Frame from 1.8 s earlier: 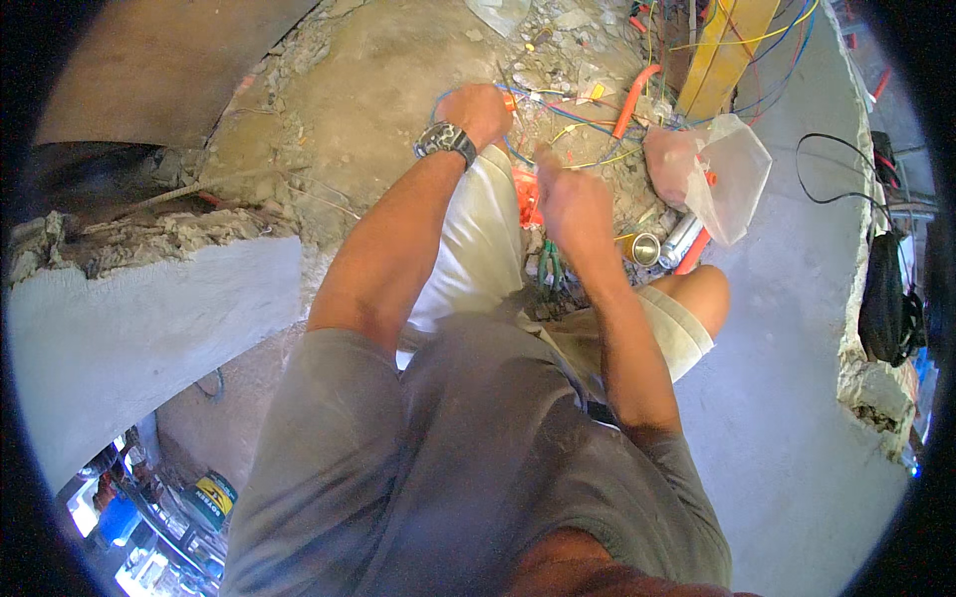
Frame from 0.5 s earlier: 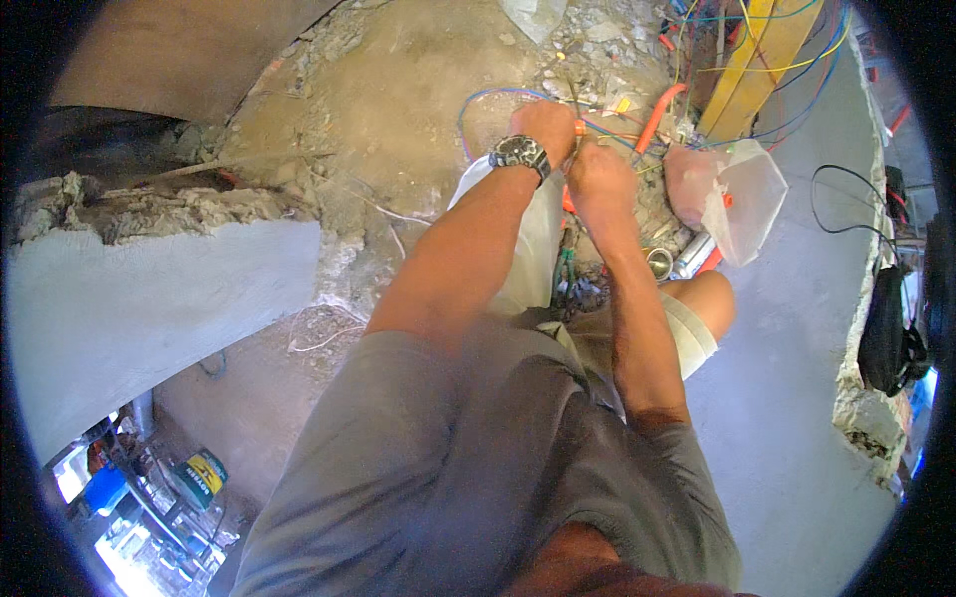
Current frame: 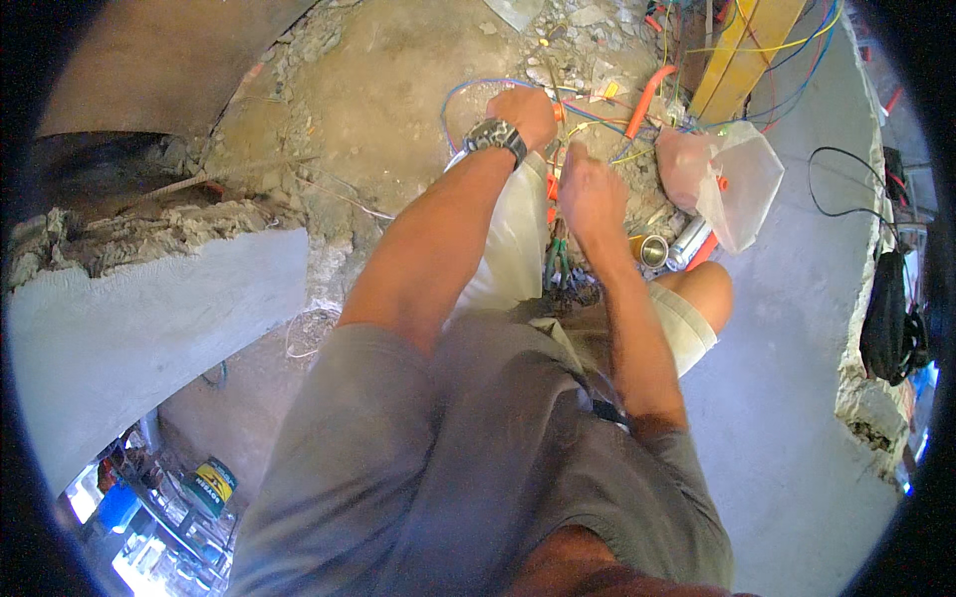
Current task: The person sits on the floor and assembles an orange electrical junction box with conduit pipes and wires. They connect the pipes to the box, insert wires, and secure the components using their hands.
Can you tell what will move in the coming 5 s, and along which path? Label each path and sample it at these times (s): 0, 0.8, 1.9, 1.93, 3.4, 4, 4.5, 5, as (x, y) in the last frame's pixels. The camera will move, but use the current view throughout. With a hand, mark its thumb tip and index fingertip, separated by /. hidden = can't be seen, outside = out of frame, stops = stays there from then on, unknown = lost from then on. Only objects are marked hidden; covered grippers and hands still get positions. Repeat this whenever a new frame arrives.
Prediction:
short orange conduit piece: (556, 112) (545, 108) (537, 104) (536, 102) (541, 109) (540, 107) (536, 106) (533, 105)
yellow hacksaw blade: (560, 107) (548, 100) (545, 104) (543, 96) (553, 119) (542, 93) (545, 133) (554, 155)
left hand: (536, 120)/(531, 119) (532, 114)/(524, 114) (531, 132)/(518, 120) (530, 131)/(518, 118) (524, 120)/(515, 116) (531, 124)/(518, 118) (525, 117)/(513, 112) (521, 117)/(507, 116)
right hand: (565, 166)/(573, 167) (549, 140)/(553, 134) (553, 152)/(558, 151) (554, 153)/(560, 150) (567, 173)/(571, 174) (548, 135)/(556, 131) (551, 172)/(557, 170) (559, 191)/(563, 184)

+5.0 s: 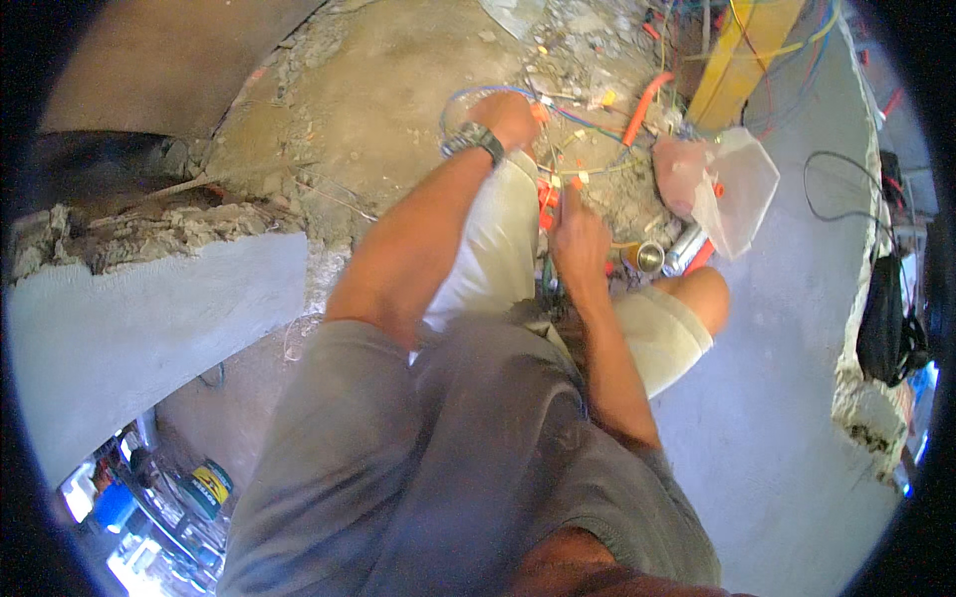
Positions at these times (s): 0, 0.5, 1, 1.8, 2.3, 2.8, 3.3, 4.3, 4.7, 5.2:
short orange conduit piece: (538, 112) (544, 111) (506, 98) (613, 107) (667, 176) (689, 156) (680, 155) (734, 210) (690, 170) (624, 123)
yellow hacksaw blade: (557, 161) (552, 127) (564, 237) (600, 250) (600, 259) stops
left hand: (526, 124)/(512, 121) (533, 134)/(517, 131) (525, 104)/(503, 104) (613, 82)/(628, 111) (674, 159)/(674, 190) (692, 136)/(682, 127) (687, 156)/(693, 145) (723, 192)/(749, 170) (688, 83)/(694, 76) (634, 98)/(639, 126)
right hand: (560, 197)/(565, 190) (555, 195)/(562, 191) (563, 258)/(566, 260) (599, 279)/(600, 282) (686, 193)/(692, 183) (706, 152)/(690, 160) (713, 154)/(703, 161) (752, 181)/(743, 188) (641, 295)/(635, 273) (716, 253)/(710, 261)

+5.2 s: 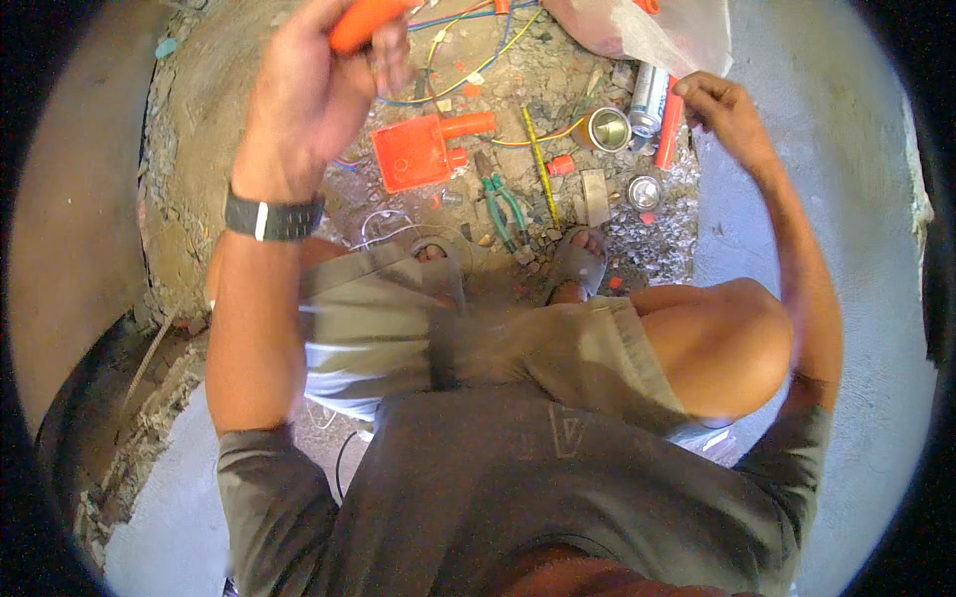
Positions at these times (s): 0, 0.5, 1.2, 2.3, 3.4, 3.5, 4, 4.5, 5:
short orange conduit piece: (369, 18) (510, 179) (531, 235) (523, 195) (536, 145) (535, 146) (476, 102) (450, 125) (491, 121)
thin glue applicator stick: hidden (615, 129) hidden (617, 130) (614, 161) (614, 159) (620, 155) (622, 156) (635, 144)
left hand: outside/(396, 0) (514, 171)/(512, 169) (539, 250)/(533, 232) (531, 206)/(526, 195) (541, 148)/(538, 138) (539, 148)/(536, 139) (484, 107)/(485, 99) (469, 134)/(463, 125) (499, 121)/(485, 106)
right hand: (682, 87)/(680, 101) (629, 140)/(626, 130) (614, 134)/(614, 136) (632, 138)/(631, 138) (626, 165)/(620, 166) (627, 165)/(620, 166) (629, 161)/(625, 162) (636, 161)/(631, 163) (645, 160)/(641, 163)

